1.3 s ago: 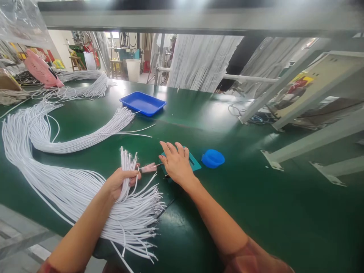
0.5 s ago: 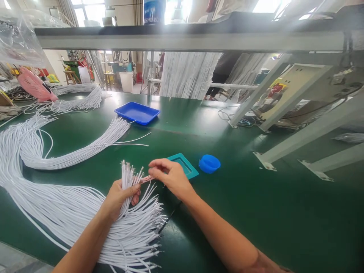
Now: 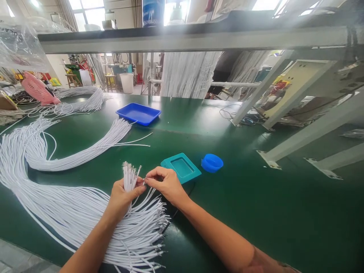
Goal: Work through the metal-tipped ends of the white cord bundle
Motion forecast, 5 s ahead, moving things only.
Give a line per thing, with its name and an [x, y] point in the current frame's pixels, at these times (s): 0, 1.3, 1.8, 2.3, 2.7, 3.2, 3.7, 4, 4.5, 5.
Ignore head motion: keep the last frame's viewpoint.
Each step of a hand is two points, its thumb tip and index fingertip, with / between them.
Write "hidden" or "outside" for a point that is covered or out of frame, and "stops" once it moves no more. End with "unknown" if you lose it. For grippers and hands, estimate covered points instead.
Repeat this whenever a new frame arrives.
bunch of white metal-tipped cords: [130, 181] [129, 183] [127, 180] [127, 180] [129, 179] [129, 181] [129, 179] [131, 183] [133, 190] [132, 185]
left hand: [144, 186]/[142, 181] [143, 191]/[142, 191] [140, 185]/[141, 187] [141, 186]/[144, 175] [143, 185]/[141, 178] [144, 188]/[142, 178] [143, 187]/[141, 178] [144, 191]/[144, 181] [144, 201]/[146, 193] [143, 195]/[145, 183]
right hand: [147, 180]/[147, 180] [143, 189]/[144, 186] [145, 180]/[143, 183] [145, 177]/[144, 185] [148, 179]/[146, 180] [151, 178]/[149, 181] [151, 177]/[148, 178] [147, 184]/[144, 184] [152, 194]/[148, 194] [149, 189]/[147, 193]

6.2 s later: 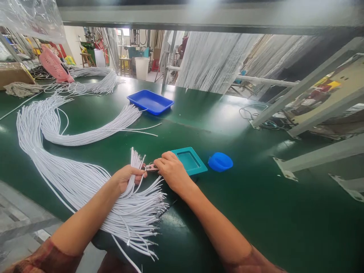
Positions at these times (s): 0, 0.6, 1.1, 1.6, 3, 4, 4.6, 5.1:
left hand: [146, 172]/[145, 167] [143, 171]/[146, 165] [147, 171]/[151, 173] [149, 172]/[149, 169] [145, 168]/[144, 171] [147, 170]/[146, 164] [148, 172]/[146, 169] [146, 171]/[145, 166]
right hand: [157, 166]/[157, 165] [169, 152]/[166, 144] [152, 162]/[151, 163] [149, 165]/[152, 166] [147, 165]/[145, 166] [154, 167]/[152, 163] [155, 166]/[157, 169] [166, 156]/[166, 143]

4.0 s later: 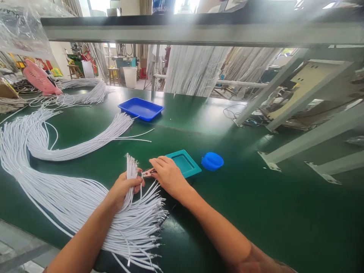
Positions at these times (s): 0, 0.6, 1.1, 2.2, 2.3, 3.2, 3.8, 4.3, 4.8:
bunch of white metal-tipped cords: [131, 171] [133, 172] [132, 171] [129, 172] [128, 173] [136, 181] [129, 172] stops
left hand: [144, 178]/[143, 172] [145, 180]/[143, 177] [143, 179]/[142, 174] [144, 181]/[142, 179] [143, 181]/[141, 180] [149, 193]/[147, 190] [142, 179]/[142, 180] stops
right hand: [151, 174]/[148, 171] [152, 173]/[154, 176] [161, 162]/[160, 149] [144, 176]/[145, 177] [144, 176]/[144, 176] [152, 186]/[151, 191] [144, 174]/[143, 175] [145, 173]/[144, 177] [147, 166]/[143, 173]

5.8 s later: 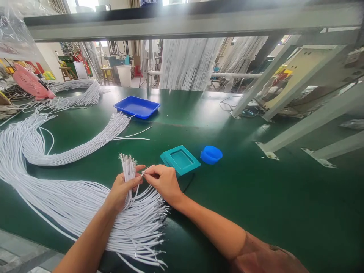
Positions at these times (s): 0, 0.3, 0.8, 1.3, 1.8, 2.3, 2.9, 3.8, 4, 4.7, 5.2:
left hand: [142, 177]/[143, 168] [143, 177]/[142, 169] [144, 178]/[143, 172] [144, 177]/[143, 172] [141, 177]/[141, 171] [143, 180]/[145, 182] [144, 178]/[142, 176] [141, 178]/[141, 178] [141, 181]/[141, 180] [141, 177]/[142, 179] [141, 178]/[143, 174]
right hand: [146, 174]/[145, 179] [148, 173]/[148, 170] [153, 170]/[155, 174] [154, 169]/[153, 165] [161, 158]/[159, 148] [146, 173]/[146, 175] [145, 170]/[146, 170] [143, 183]/[140, 163] [142, 181]/[140, 177] [146, 169]/[144, 173] [145, 175]/[145, 181]

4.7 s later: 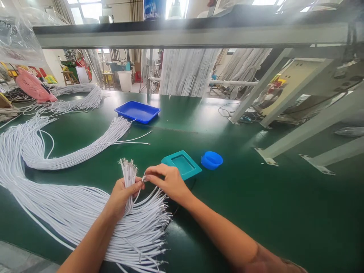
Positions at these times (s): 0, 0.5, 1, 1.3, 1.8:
left hand: [143, 183]/[143, 185] [143, 184]/[144, 180] [144, 182]/[143, 175] stops
right hand: [148, 174]/[146, 179] [147, 181]/[147, 187] [154, 176]/[155, 178] [154, 177]/[155, 179] [162, 163]/[160, 152]

